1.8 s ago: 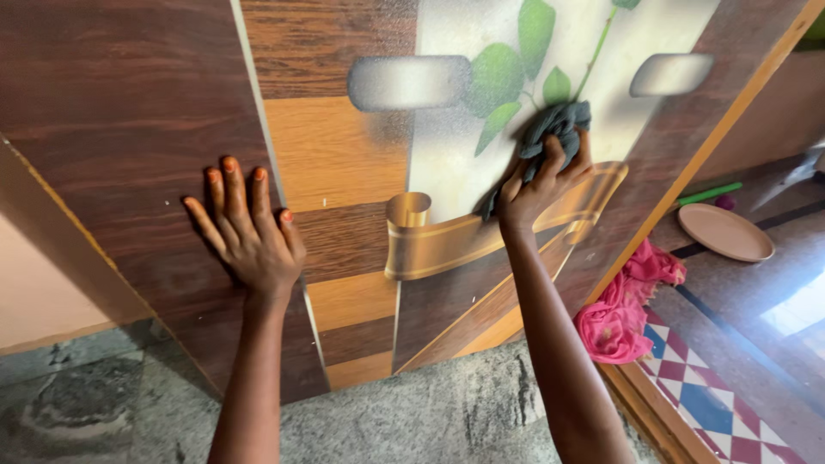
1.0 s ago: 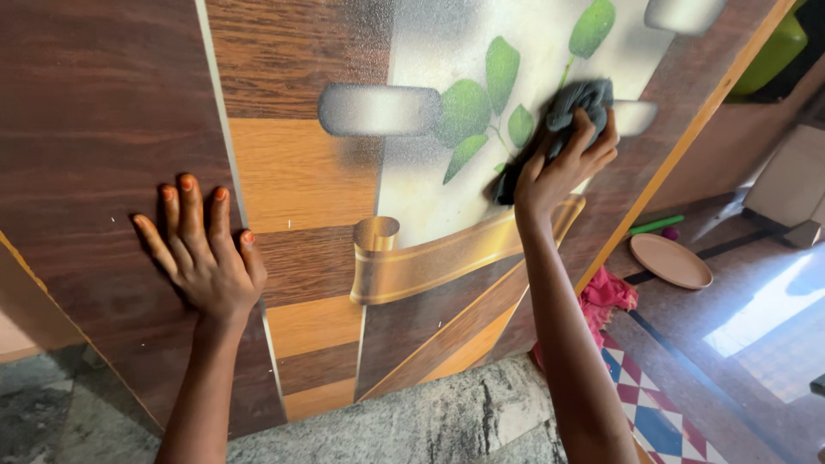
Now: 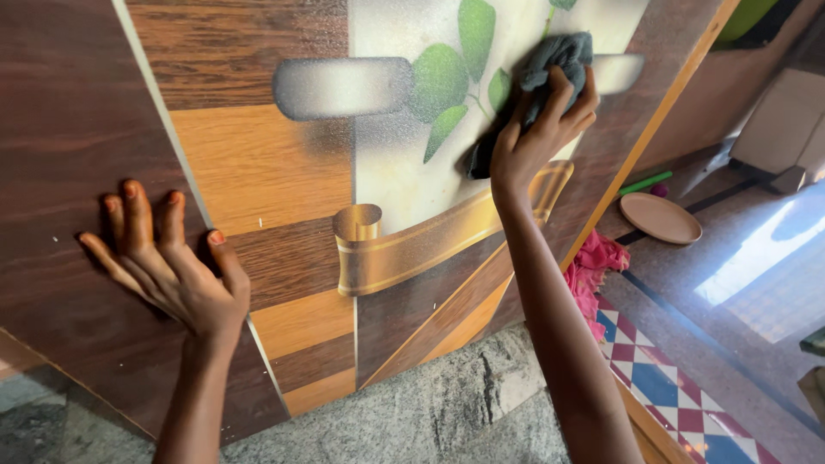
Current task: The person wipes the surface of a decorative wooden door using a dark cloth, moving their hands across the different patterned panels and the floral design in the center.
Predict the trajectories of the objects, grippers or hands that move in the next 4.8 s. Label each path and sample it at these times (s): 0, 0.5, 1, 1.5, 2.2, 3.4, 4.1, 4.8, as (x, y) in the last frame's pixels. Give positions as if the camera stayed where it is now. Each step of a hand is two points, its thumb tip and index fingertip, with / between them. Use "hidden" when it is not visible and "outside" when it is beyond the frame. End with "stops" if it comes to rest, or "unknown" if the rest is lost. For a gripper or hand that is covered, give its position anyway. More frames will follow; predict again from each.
dark grey cloth: (549, 72) (516, 172) (548, 142) (481, 217) (524, 162) (494, 160) (576, 151) (553, 124)
left hand: (206, 231)/(174, 194) (412, 199)/(423, 166) (427, 196)/(441, 154) stops
right hand: (532, 95)/(550, 72) (503, 192)/(518, 173) (534, 167)/(550, 143) (471, 232)/(479, 219) (513, 182)/(527, 163) (486, 175)/(493, 162) (563, 156)/(585, 143) (545, 141)/(561, 121)

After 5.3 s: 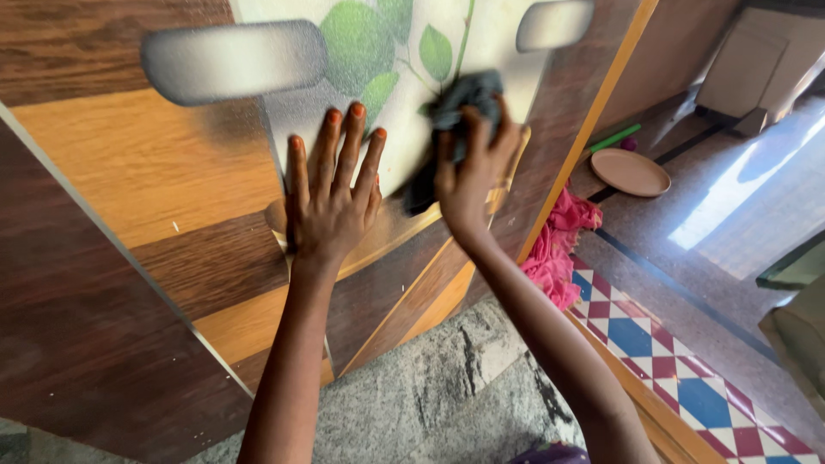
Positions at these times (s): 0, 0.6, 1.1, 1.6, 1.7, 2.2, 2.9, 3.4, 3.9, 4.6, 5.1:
dark grey cloth: (460, 113) (516, 81) (413, 126) (513, 83) (541, 74) (487, 78) (571, 51) (560, 164) (541, 149) (544, 205) (530, 146)
right hand: (448, 135)/(467, 111) (503, 98)/(523, 73) (407, 149)/(414, 127) (501, 100)/(517, 78) (528, 92)/(550, 72) (478, 102)/(489, 74) (556, 77)/(582, 46) (556, 165)/(587, 160) (530, 157)/(557, 145) (548, 198)/(570, 193) (521, 159)/(545, 142)

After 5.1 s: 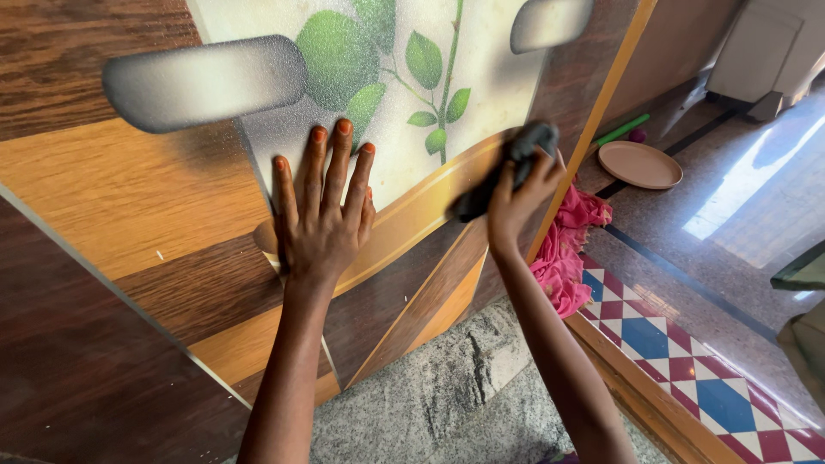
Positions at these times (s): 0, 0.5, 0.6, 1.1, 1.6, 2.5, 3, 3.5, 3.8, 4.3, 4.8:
dark grey cloth: (522, 152) (405, 180) (422, 169) (551, 134) (459, 131) (560, 100) (419, 131) (479, 102) (535, 86) (392, 123) (495, 51)
left hand: (365, 188)/(366, 142) (366, 191)/(368, 142) (365, 189)/(368, 143) (362, 186)/(363, 141) (362, 187)/(366, 141) (361, 188)/(365, 143) (367, 192)/(363, 146) (362, 188)/(362, 143) (358, 188)/(360, 149) (365, 191)/(354, 157) (364, 190)/(364, 142)
right hand: (513, 165)/(537, 148) (407, 213)/(397, 195) (424, 201)/(419, 184) (538, 147)/(563, 128) (448, 158)/(462, 139) (547, 115)/(571, 91) (412, 164)/(416, 143) (482, 123)/(491, 95) (528, 112)/(544, 80) (397, 166)/(385, 141) (488, 84)/(496, 44)

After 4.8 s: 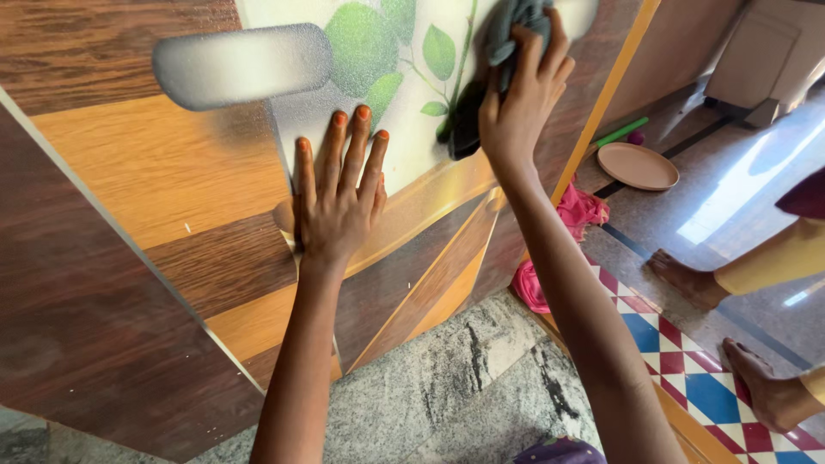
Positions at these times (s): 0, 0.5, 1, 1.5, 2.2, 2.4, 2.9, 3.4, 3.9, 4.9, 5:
dark grey cloth: (513, 39) (474, 173) (509, 183) (541, 186) (456, 172) (481, 141) (512, 79) (415, 202) (432, 149) (444, 218) (447, 206)
right hand: (505, 72)/(515, 32) (463, 199)/(474, 172) (496, 191)/(517, 177) (538, 186)/(566, 179) (446, 195)/(456, 173) (477, 166)/(488, 135) (506, 104)/(517, 70) (415, 228)/(402, 213) (432, 185)/(427, 162) (443, 242)/(444, 222) (442, 228)/(448, 208)

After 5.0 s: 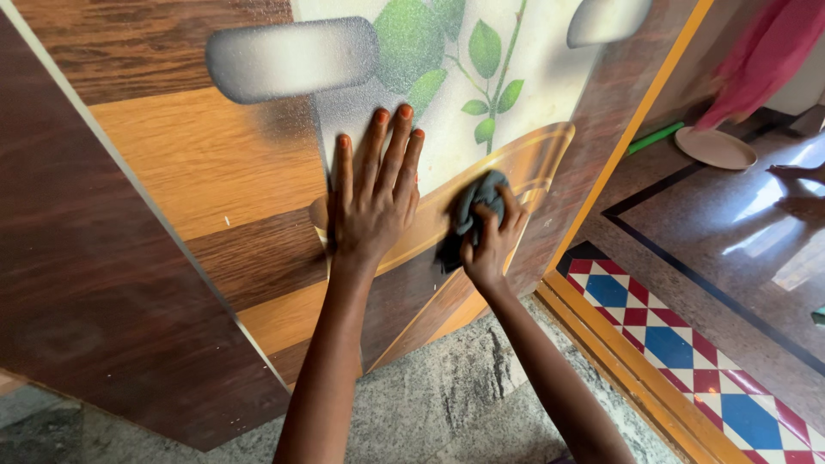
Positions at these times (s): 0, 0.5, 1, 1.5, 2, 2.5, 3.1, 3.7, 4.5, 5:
dark grey cloth: (477, 206) (438, 117) (424, 132) (371, 87) (296, 50) (366, 74) (381, 49) (411, 122) (429, 108) (447, 97)
left hand: (413, 169)/(418, 121) (447, 206)/(438, 157) (436, 192)/(447, 144) (409, 129)/(369, 52) (385, 104)/(344, 43) (361, 127)/(416, 98) (389, 98)/(431, 56) (405, 170)/(455, 134) (433, 172)/(478, 120) (426, 149)/(490, 108)
right hand: (470, 228)/(479, 209) (465, 180)/(484, 101) (488, 125)/(511, 77) (487, 128)/(505, 83) stops

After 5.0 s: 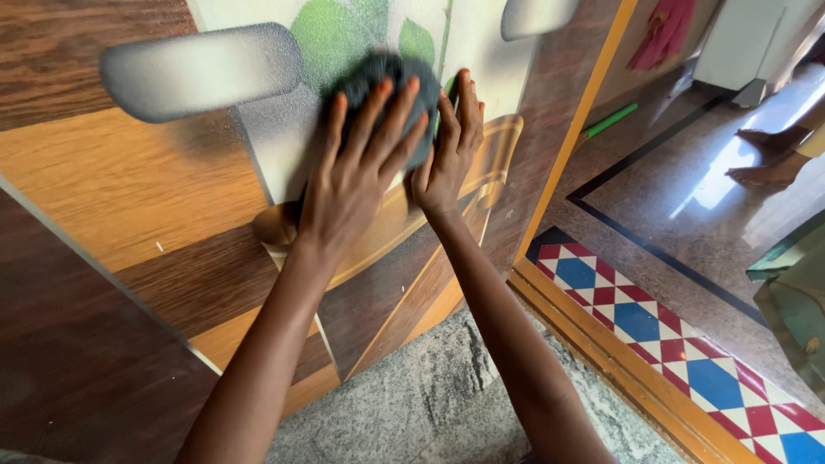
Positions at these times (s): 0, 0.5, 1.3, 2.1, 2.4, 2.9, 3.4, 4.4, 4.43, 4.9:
dark grey cloth: (384, 103) (318, 58) (270, 60) (330, 89) (224, 86) (378, 140) (238, 86) (342, 147) (329, 144) (212, 136)
left hand: (371, 156)/(427, 110) (437, 40)/outside (316, 88)/(318, 28) (339, 134)/(361, 93) (282, 114)/(247, 44) (395, 183)/(413, 147) (270, 104)/(290, 58) (363, 194)/(381, 161) (356, 193)/(370, 159) (266, 168)/(264, 130)

